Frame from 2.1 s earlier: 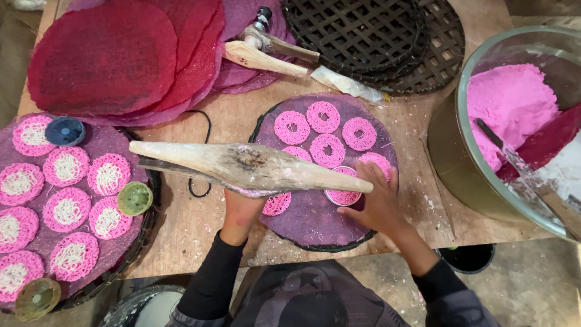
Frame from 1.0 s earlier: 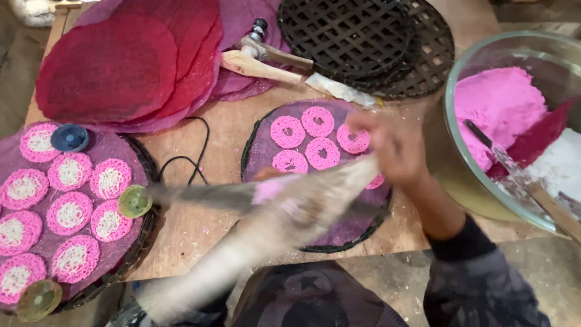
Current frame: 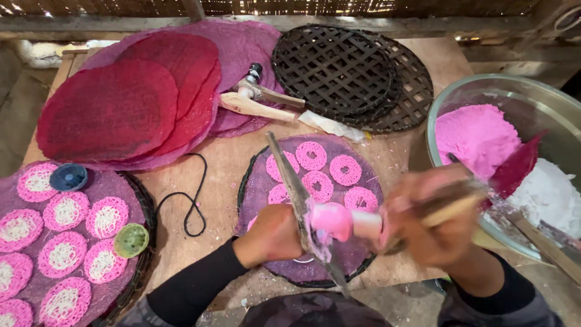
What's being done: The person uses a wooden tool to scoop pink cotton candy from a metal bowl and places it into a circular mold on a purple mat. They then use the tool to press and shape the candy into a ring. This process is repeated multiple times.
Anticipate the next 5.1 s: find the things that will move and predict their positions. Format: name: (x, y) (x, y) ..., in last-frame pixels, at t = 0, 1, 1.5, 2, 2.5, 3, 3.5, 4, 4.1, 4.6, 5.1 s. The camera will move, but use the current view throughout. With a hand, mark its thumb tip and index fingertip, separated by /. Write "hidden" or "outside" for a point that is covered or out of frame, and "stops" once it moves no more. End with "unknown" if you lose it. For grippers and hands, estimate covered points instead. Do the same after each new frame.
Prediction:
wooden press handle with white plunger: (413, 218) (321, 204) (328, 218) (272, 183) (276, 187) (290, 175) (323, 145) (257, 119) (265, 132) (272, 125) (317, 237)
wooden press handle with dough barrel: (307, 218) (262, 221) (243, 179) (244, 233) (252, 241) (281, 229) (345, 190) (290, 154) (296, 169) (271, 154) (246, 183)
wooden-handled knife: (517, 218) (517, 218) (517, 218) (495, 207) (505, 196) (486, 206) (479, 235) (396, 232) (417, 236) (434, 212) (492, 198)
left hand: (318, 246)/(316, 229) (279, 200)/(293, 188) (253, 199)/(264, 177) (264, 206)/(248, 189) (257, 211)/(241, 191) (292, 212)/(285, 188) (346, 172)/(342, 164) (304, 144)/(293, 133) (304, 145)/(282, 137) (294, 140)/(273, 135) (298, 178)/(303, 158)
right hand: (404, 208)/(427, 195) (369, 208)/(354, 188) (413, 170)/(407, 163) (473, 205)/(484, 198) (492, 190)/(493, 195) (460, 190)/(465, 197) (492, 244)/(490, 232) (412, 248)/(413, 235) (419, 238)/(424, 225) (433, 243)/(429, 230) (366, 212)/(360, 202)

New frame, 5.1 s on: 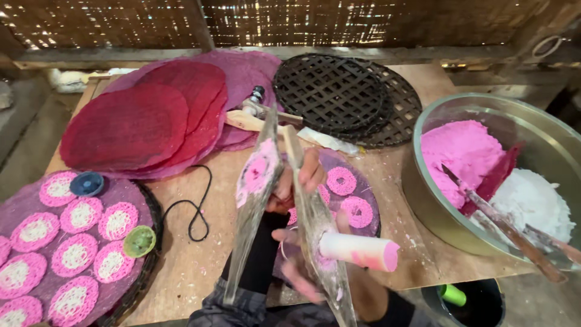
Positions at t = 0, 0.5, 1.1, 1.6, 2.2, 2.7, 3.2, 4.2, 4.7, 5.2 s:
wooden press handle with white plunger: (320, 241) (376, 206) (340, 214) (328, 204) (308, 234) (313, 238) (294, 230) (317, 211) (268, 217) (265, 220)
wooden press handle with dough barrel: (254, 186) (294, 223) (298, 238) (297, 218) (296, 248) (306, 253) (291, 243) (301, 224) (256, 237) (256, 239)
left hand: (301, 182)/(307, 164) (320, 246)/(309, 219) (328, 266)/(312, 246) (302, 250)/(294, 195) (225, 195)/(240, 210) (236, 203)/(244, 220) (223, 194)/(230, 214) (325, 243)/(320, 208) (286, 234)/(272, 215) (283, 234)/(271, 216)
right hand: (368, 220)/(363, 211) (366, 223)/(361, 206) (336, 257)/(341, 198) (364, 233)/(344, 240) (341, 240)/(349, 266) (344, 247)/(359, 266) (329, 244)/(351, 257) (366, 239)/(360, 253) (304, 261)/(306, 251) (302, 274)/(300, 234)

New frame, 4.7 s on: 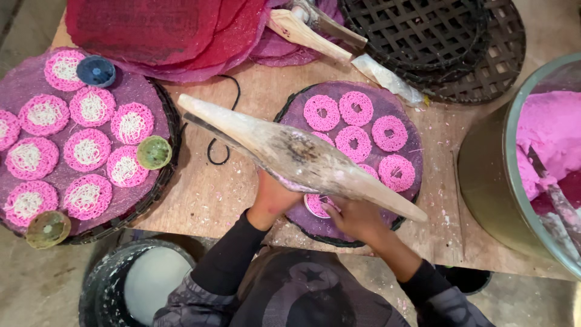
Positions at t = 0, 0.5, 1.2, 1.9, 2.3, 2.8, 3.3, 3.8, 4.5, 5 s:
wooden press handle with white plunger: (301, 156) (297, 159) (284, 153) (469, 149) (462, 107) (469, 155) (410, 151) (407, 195) (515, 162) (353, 165)
wooden press handle with dough barrel: (283, 176) (283, 177) (276, 170) (441, 148) (445, 100) (447, 149) (395, 176) (364, 182) (346, 219) (257, 174)
white ring mold: (322, 200) (326, 199) (366, 221) (364, 221) (364, 221) (323, 203) stops
woven tray with purple mat and pink rings: (347, 163) (347, 163) (347, 163) (347, 163) (346, 163) (345, 151) (351, 156) stops
left hand: (319, 180)/(306, 155) (315, 180)/(304, 156) (309, 174)/(297, 153) (339, 239)/(336, 224) (277, 190)/(265, 175) (271, 115)/(270, 113) (364, 186)/(360, 119) (366, 182)/(366, 160) (365, 241)/(366, 214) (292, 161)/(296, 147)
right hand: (326, 207)/(329, 197) (322, 220)/(329, 180) (348, 238)/(385, 206) (407, 202)/(417, 185) (421, 155)/(430, 147) (412, 189)/(423, 176) (398, 214)/(419, 182) (449, 73)/(485, 22) outside (489, 182)/(497, 157)

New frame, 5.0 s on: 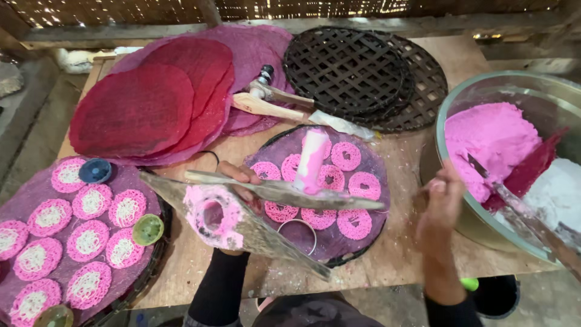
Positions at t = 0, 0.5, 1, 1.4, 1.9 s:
wooden press handle with white plunger: (295, 193) (327, 229) (293, 186) (273, 177) (266, 190)
wooden press handle with dough barrel: (218, 216) (239, 201) (212, 216) (228, 233) (248, 254)
wooden-handled knife: (525, 213) (525, 213) (525, 213) (541, 208) (540, 144)
left hand: (244, 200)/(248, 189) (268, 206)/(263, 192) (231, 198)/(240, 172) (245, 209)/(240, 181) (241, 223)/(240, 195)
right hand: (413, 185)/(413, 164) (358, 230)/(349, 229) (477, 151)/(480, 146) (520, 195)/(525, 201) (507, 137)/(511, 138)

